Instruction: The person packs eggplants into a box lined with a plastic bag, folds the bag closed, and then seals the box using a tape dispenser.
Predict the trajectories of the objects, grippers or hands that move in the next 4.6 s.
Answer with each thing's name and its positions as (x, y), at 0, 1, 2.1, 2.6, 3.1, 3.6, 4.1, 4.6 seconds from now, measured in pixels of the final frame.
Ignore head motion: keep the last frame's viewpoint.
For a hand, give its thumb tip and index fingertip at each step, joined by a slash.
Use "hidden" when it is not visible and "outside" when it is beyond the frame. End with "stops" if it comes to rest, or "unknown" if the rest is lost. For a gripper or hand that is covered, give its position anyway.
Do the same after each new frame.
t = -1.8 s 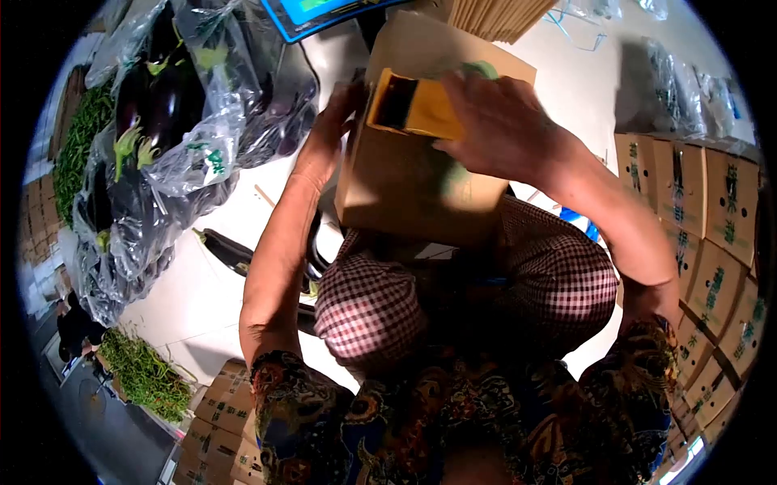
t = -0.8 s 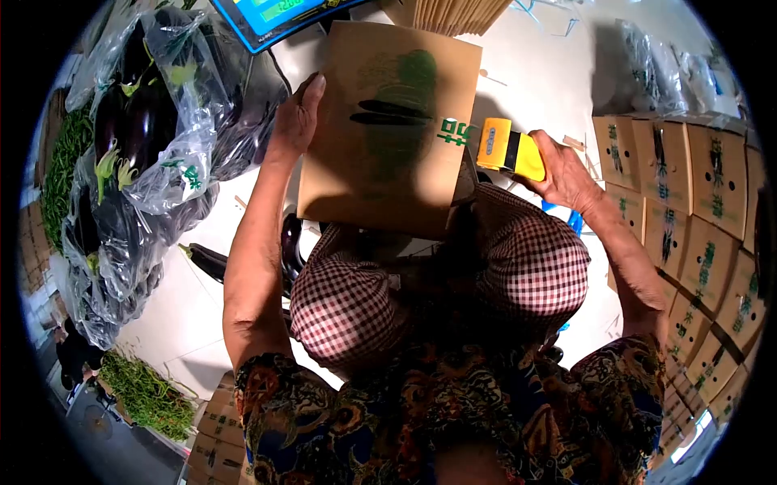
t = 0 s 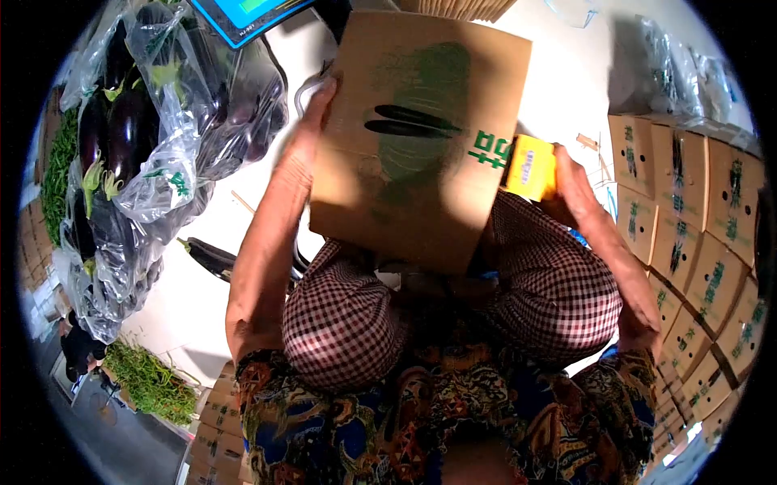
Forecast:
cardboard box: (419, 138) (382, 120) (351, 125) (348, 122) (417, 129) (483, 154) (388, 168) (404, 138)
yellow tape dispenser: (534, 169) (452, 136) (505, 157) (488, 137) (583, 126) (567, 108) (434, 118) (617, 141)
left hand: (332, 81)/(359, 77) (304, 94)/(307, 77) (291, 88)/(295, 95) (289, 87)/(292, 96) (401, 102)/(373, 45) (452, 155)/(444, 96) (306, 213)/(309, 207) (274, 95)/(274, 79)
right hand: (539, 172)/(548, 152) (493, 175)/(500, 114) (523, 168)/(524, 148) (466, 148)/(473, 141) (592, 120)/(575, 126) (573, 96)/(556, 98) (420, 111)/(427, 87) (654, 130)/(580, 104)

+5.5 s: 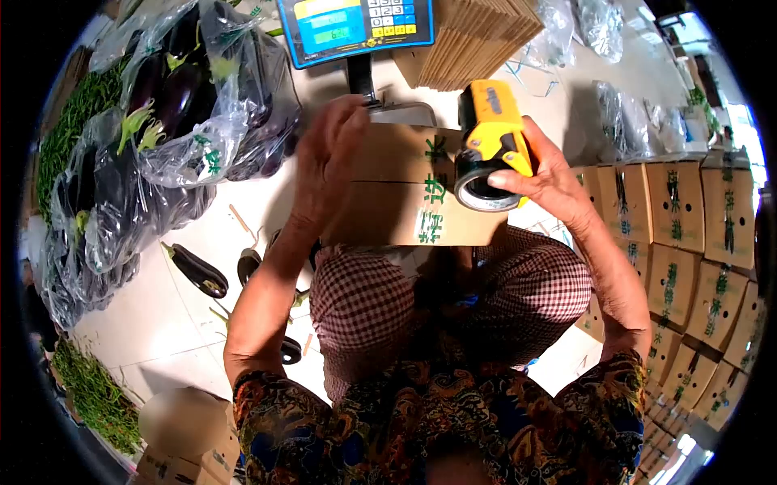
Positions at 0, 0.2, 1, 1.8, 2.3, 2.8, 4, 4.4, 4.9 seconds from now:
cardboard box: (410, 186) (410, 186) (410, 186) (410, 186) (410, 186) (411, 188) (413, 183) (409, 185) (378, 179)
yellow tape dispenser: (492, 145) (459, 147) (418, 170) (381, 170) (362, 173) (364, 175) (526, 184) (529, 191) (487, 190)
left hand: (361, 116)/(362, 106) (401, 129)/(414, 136) (250, 172)/(255, 178) (259, 182)/(267, 182) (289, 178)/(296, 182) (328, 179)/(325, 175) (343, 139)/(328, 120) (333, 138)/(324, 133) (307, 121)/(292, 140)
right hand: (491, 179)/(496, 136) (459, 189)/(470, 136) (436, 213)/(452, 156) (401, 204)/(410, 148) (390, 194)/(384, 157) (390, 188)/(384, 153) (534, 204)/(543, 171) (529, 211)/(540, 183) (485, 204)/(495, 183)

